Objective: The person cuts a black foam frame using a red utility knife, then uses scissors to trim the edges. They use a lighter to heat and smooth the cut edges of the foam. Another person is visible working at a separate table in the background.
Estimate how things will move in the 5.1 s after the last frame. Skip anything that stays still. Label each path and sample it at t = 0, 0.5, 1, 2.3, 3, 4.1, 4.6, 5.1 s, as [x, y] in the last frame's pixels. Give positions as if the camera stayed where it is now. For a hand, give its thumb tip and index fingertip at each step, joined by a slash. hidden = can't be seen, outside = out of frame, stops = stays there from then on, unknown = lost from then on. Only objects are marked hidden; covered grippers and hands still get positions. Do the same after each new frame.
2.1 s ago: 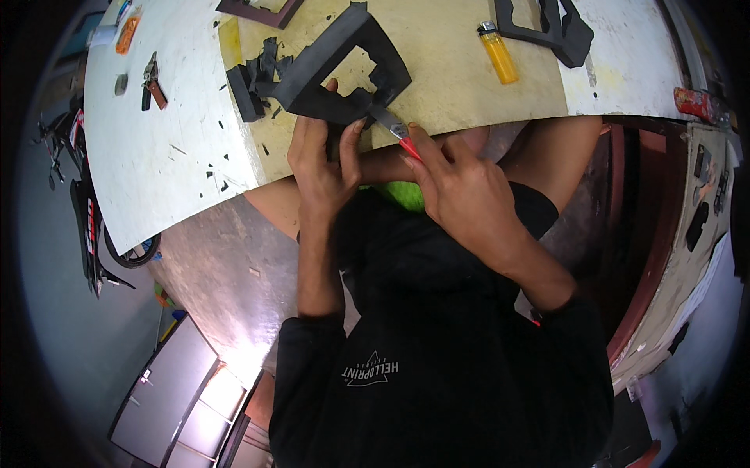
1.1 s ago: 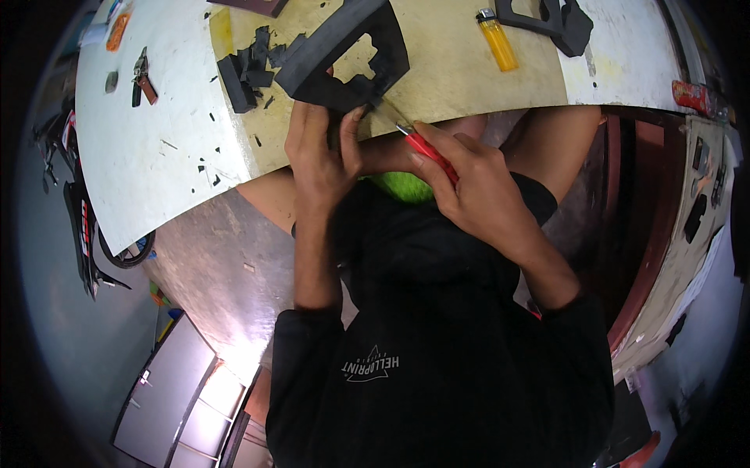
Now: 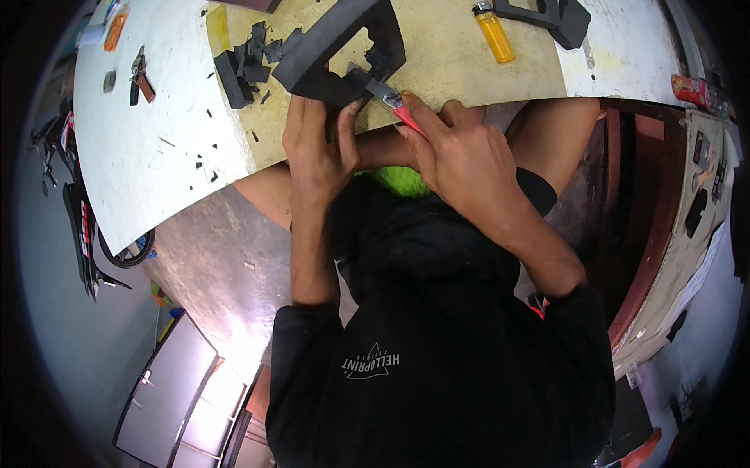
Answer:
black foam frame: [340, 48] [337, 47] [352, 68] [391, 131] [411, 110] [412, 116] [369, 115] [351, 109]
red utility knife: [404, 113] [410, 109] [530, 113] [484, 145] [524, 157] [484, 206] [456, 178] [416, 164]
left hand: [348, 105]/[337, 78] [345, 101]/[334, 75] [352, 123]/[339, 79] [392, 235]/[415, 153] [390, 219]/[413, 138] [409, 165]/[389, 145] [386, 170]/[401, 164] [376, 151]/[376, 137]
right hand: [412, 137]/[416, 104] [421, 143]/[423, 107] [480, 136]/[484, 114] [456, 173]/[440, 155] [475, 183]/[466, 151] [438, 198]/[470, 170] [436, 180]/[446, 143] [418, 171]/[419, 135]

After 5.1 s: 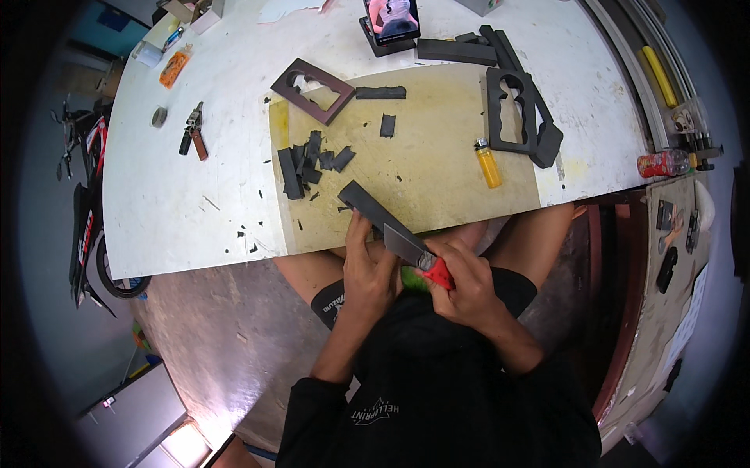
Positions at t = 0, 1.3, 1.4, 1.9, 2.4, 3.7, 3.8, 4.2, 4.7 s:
black foam frame: [381, 218] [409, 197] [411, 198] [404, 202] [405, 213] [421, 228] [420, 225] [399, 237] [404, 224]
red utility knife: [428, 263] [486, 225] [489, 224] [482, 228] [476, 237] [483, 256] [482, 253] [475, 260] [469, 258]
left hand: [396, 252]/[398, 242] [361, 261]/[356, 259] [352, 260]/[348, 255] [393, 254]/[397, 230] [409, 271]/[398, 240] [414, 266]/[407, 248] [414, 266]/[407, 247] [407, 268]/[394, 250] [403, 267]/[390, 247]
right hand: [428, 269]/[432, 243] [449, 243]/[459, 227] [454, 241]/[458, 226] [450, 246]/[448, 232] [440, 257]/[442, 233] [451, 270]/[458, 253] [450, 270]/[456, 253] [442, 270]/[447, 248] [437, 270]/[443, 250]

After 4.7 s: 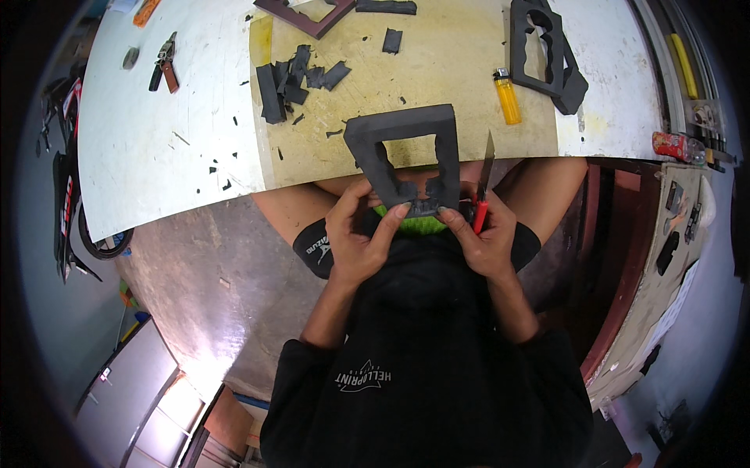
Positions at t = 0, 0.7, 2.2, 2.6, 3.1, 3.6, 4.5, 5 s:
black foam frame: [405, 156] [424, 196] [395, 135] [403, 113] [224, 107] [207, 83] [234, 82] [236, 90]
red utility knife: [482, 201] [479, 209] [449, 62] [452, 48] stops
left hand: [402, 206]/[387, 181] [400, 205]/[384, 187] [380, 143]/[360, 131] [376, 142]/[360, 123] [217, 128]/[199, 121] [228, 116]/[212, 113] [240, 112]/[221, 111] [245, 115]/[225, 118]
right hand: [441, 212]/[449, 189] [443, 209]/[454, 181] [445, 100]/[475, 66] [445, 101]/[463, 72] [446, 95]/[460, 75] [452, 94]/[464, 82] [449, 93]/[460, 80] [446, 97]/[457, 84]

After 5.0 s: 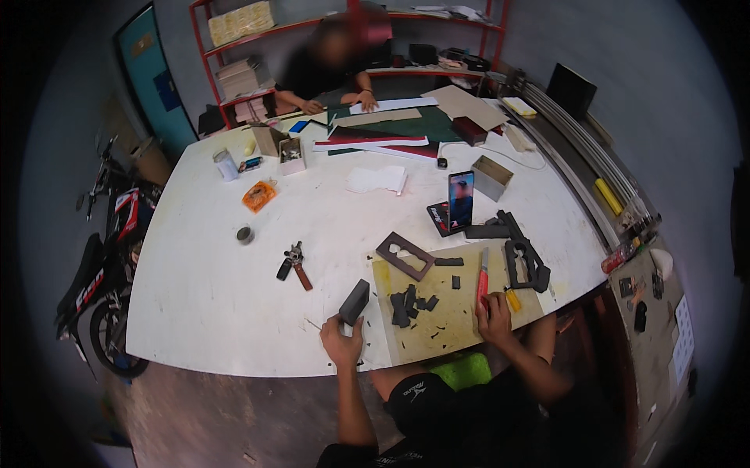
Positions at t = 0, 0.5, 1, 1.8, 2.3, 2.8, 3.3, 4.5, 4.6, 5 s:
left hand: [360, 320]/[343, 318] [358, 320]/[341, 320] [357, 320]/[340, 321] [359, 319]/[341, 325] [362, 320]/[342, 322] [358, 325]/[339, 319] [357, 328]/[334, 318] [275, 356]/[219, 350] [269, 359]/[210, 353] [241, 440]/[149, 440]

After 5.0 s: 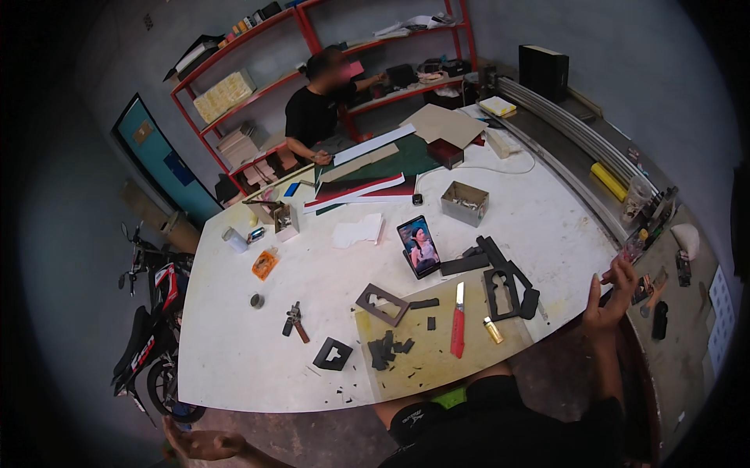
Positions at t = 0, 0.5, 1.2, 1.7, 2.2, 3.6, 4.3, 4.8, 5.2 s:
left hand: [211, 437]/[167, 434] outside [197, 453]/[173, 462] [195, 435]/[169, 442] [198, 432]/[174, 438] [235, 441]/[190, 438] [237, 425]/[197, 420] [222, 352]/[210, 349] [296, 303]/[299, 308]
right hand: [599, 280]/[616, 264] [667, 270]/[687, 258] [658, 276]/[675, 263] [652, 270]/[667, 256] [663, 265]/[673, 251] [694, 281]/[697, 275] [706, 290]/[709, 282] [685, 281]/[686, 275] [538, 359]/[545, 350]

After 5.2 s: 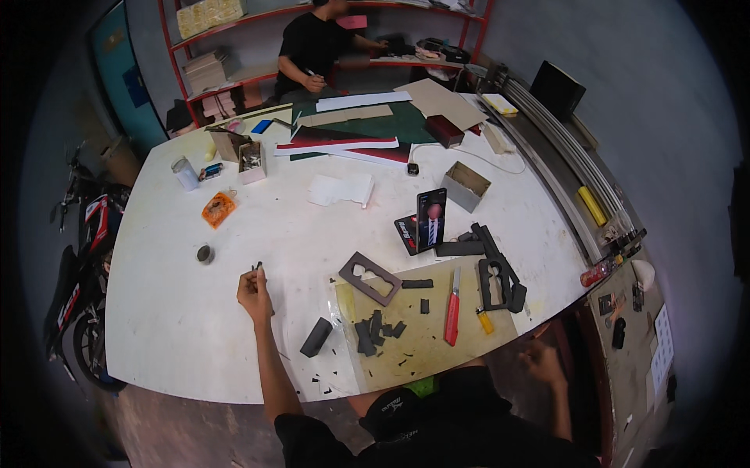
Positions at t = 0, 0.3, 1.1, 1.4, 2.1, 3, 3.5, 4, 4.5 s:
left hand: [259, 270]/[261, 277] [280, 267]/[279, 275] [308, 279]/[304, 287] stops
right hand: [523, 354]/[528, 346] [495, 359]/[511, 345] [491, 347]/[508, 342] [492, 349]/[508, 344] [496, 350]/[513, 340] [497, 346]/[513, 339] [495, 346]/[512, 338] [448, 291]/[456, 278] [334, 240]/[342, 234]

